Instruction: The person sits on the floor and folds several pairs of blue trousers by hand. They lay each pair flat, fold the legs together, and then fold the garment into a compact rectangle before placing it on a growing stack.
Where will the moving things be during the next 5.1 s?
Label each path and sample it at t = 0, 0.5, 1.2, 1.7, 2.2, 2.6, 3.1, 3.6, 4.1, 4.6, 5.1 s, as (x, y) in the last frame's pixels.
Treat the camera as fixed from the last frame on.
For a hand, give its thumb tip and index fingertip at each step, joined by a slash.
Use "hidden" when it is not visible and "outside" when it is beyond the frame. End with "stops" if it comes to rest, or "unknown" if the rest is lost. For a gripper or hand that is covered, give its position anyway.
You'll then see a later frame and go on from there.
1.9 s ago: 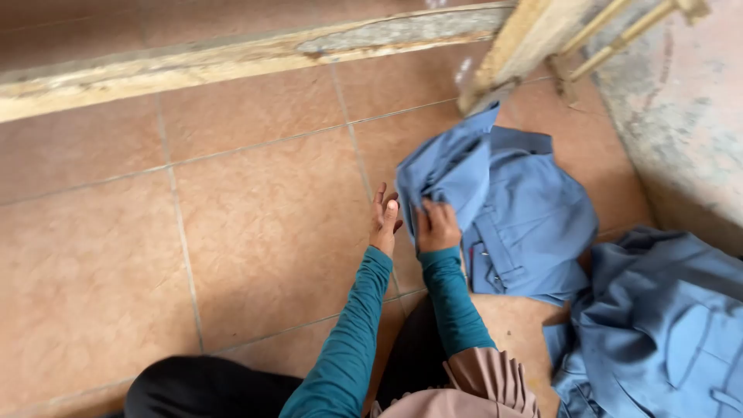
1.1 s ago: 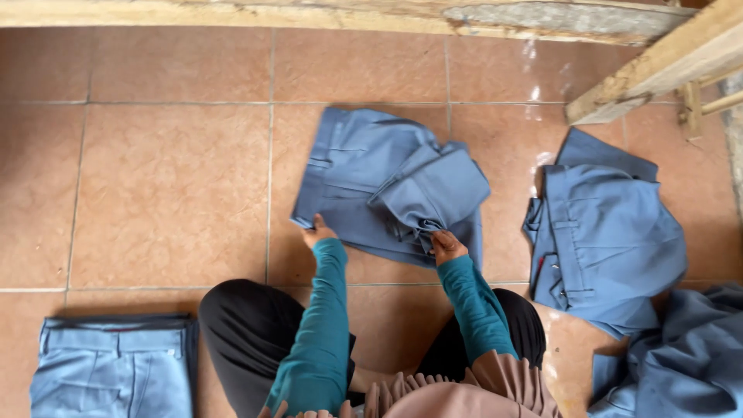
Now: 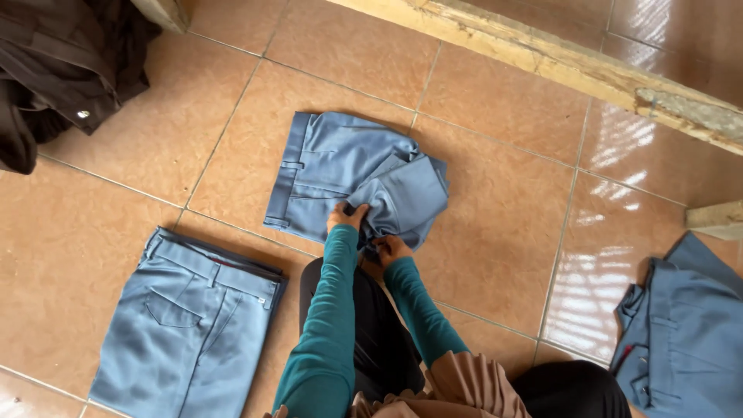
blue trousers: (354, 183) (318, 174) (384, 202) (375, 193) (340, 204) (334, 201) (316, 195) (328, 196) (336, 199) (346, 207) (355, 212)
left hand: (367, 204)/(347, 204) (391, 219)/(385, 211) (440, 274)/(446, 296) (380, 221)/(369, 203) (310, 204)/(293, 188) (404, 234)/(399, 210) (399, 229)/(393, 208) (408, 234)/(402, 214) (375, 247)/(367, 240) (372, 240)/(368, 243) (395, 244)/(392, 222)
right hand: (380, 245)/(375, 242) (432, 217)/(428, 212) (539, 287)/(562, 287) (515, 280)/(525, 282) (513, 277)/(523, 271) (454, 286)/(464, 265) (459, 267)/(479, 267) (515, 278)/(527, 270) (514, 277)/(537, 270) (516, 275)/(534, 272) (527, 279)/(540, 282)

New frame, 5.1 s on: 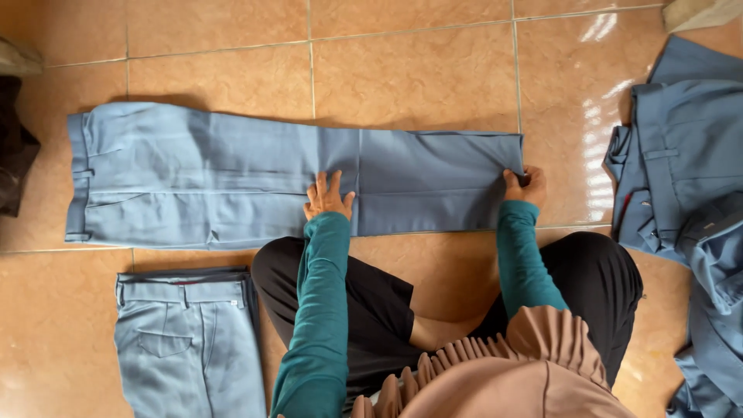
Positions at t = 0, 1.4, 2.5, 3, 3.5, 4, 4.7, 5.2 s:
blue trousers: (296, 180) (309, 170) (326, 182) (365, 185) (453, 203) (421, 194) (401, 186) (404, 179)
left hand: (350, 195)/(338, 175) (421, 157)/(410, 129) (400, 202)/(382, 180) (410, 210)/(394, 188) (537, 234)/(536, 209) (371, 185)/(392, 189) (414, 208)/(404, 178) (428, 200)/(418, 172)
right hand: (507, 171)/(521, 169) (482, 149)/(499, 125) (499, 179)/(533, 172) (524, 169)/(536, 160) (679, 192)/(687, 164) (446, 212)/(449, 178) (482, 185)/(496, 162) (508, 178)/(520, 156)

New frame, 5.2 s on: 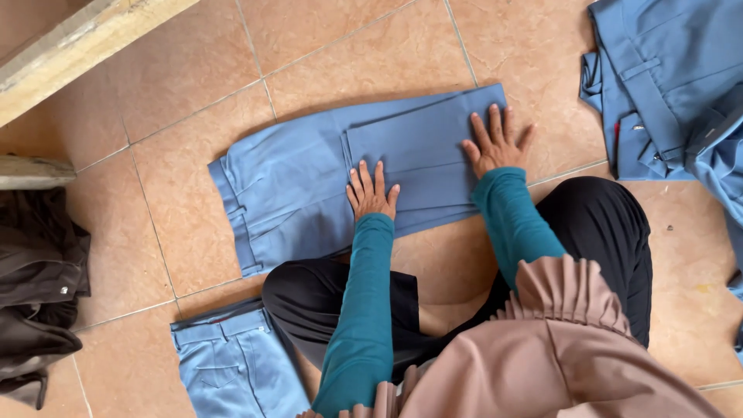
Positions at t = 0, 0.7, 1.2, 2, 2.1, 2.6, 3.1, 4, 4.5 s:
blue trousers: (366, 174) (362, 165) (358, 170) (361, 175) (360, 175) (363, 175) (361, 173) (427, 136) (400, 154)
left hand: (397, 186)/(379, 164) (374, 223)/(372, 217) (380, 233)/(373, 229) (383, 237)/(374, 237) (382, 238)/(374, 238) (375, 201)/(362, 209) (372, 217)/(357, 210) (436, 222)/(443, 182) (479, 233)/(473, 225)
right hand: (464, 142)/(473, 117) (484, 192)/(483, 177) (482, 198)/(479, 182) (492, 206)/(491, 203) (498, 202)/(492, 200) (500, 153)/(524, 131) (499, 151)/(521, 133) (539, 113)/(559, 59) (408, 165)/(410, 132)

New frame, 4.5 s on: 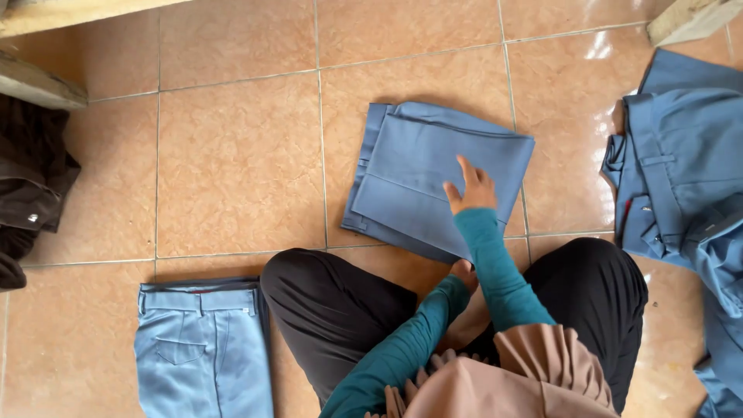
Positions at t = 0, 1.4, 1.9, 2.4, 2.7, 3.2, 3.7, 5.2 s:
blue trousers: (435, 176) (433, 181) (430, 180) (432, 172) (427, 170) (433, 164) (428, 162) (424, 176)
left hand: (484, 268)/(479, 261) (393, 230)/(390, 220) (400, 206)/(385, 185) (398, 203)/(385, 181) (399, 197)/(387, 178) (403, 196)/(389, 175) (398, 202)/(385, 178) (395, 202)/(382, 180)
right hand: (448, 186)/(460, 158) (465, 204)/(461, 174) (440, 165)/(446, 143) (410, 176)/(404, 148) (454, 113)/(472, 85) (465, 196)/(484, 173) (394, 222)/(395, 191) (476, 132)/(493, 112)

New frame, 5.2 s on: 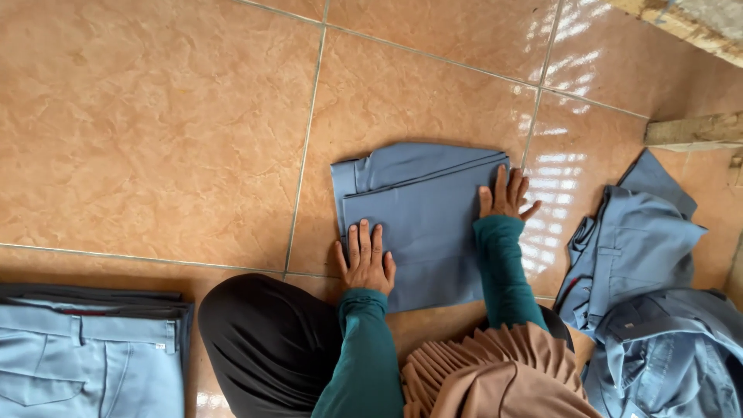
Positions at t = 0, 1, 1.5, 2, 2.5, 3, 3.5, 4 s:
blue trousers: (420, 223) (424, 227) (417, 233) (420, 238) (359, 252) (396, 192) (408, 234) (414, 240)
left hand: (387, 255)/(379, 226) (390, 258)/(382, 232) (366, 252)/(355, 233) (369, 248)/(344, 243) (357, 332)/(334, 299) (381, 242)/(368, 222) (391, 276)/(383, 257) (344, 250)/(328, 235)
right hand: (482, 187)/(503, 168) (477, 259)/(498, 243) (473, 254)/(495, 235) (420, 323)/(451, 276) (432, 271)/(430, 244) (438, 255)/(452, 240) (462, 263)/(486, 249) (437, 278)/(453, 257)

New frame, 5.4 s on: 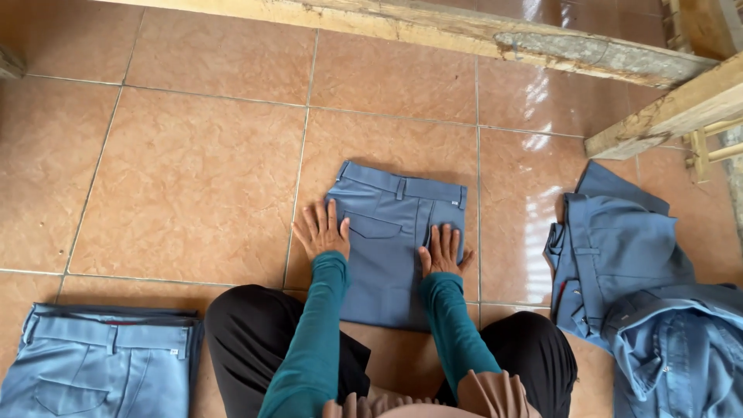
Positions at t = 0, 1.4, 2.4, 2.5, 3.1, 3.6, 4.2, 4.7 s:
blue trousers: (392, 246) (393, 237) (408, 225) (408, 224) (405, 223) (406, 219) (409, 235) (412, 234)
left hand: (348, 219)/(332, 200) (397, 278)/(386, 254) (338, 279)/(333, 270) (338, 275)/(333, 269) (341, 273)/(337, 270) (332, 269)/(328, 266) (361, 275)/(344, 251) (364, 252)/(343, 234)
right hand: (420, 248)/(435, 227) (403, 271)/(420, 249) (477, 283)/(476, 272) (473, 283)/(474, 273) (465, 282)/(472, 275) (465, 282)/(475, 272) (463, 274)/(474, 260) (422, 272)/(437, 252)

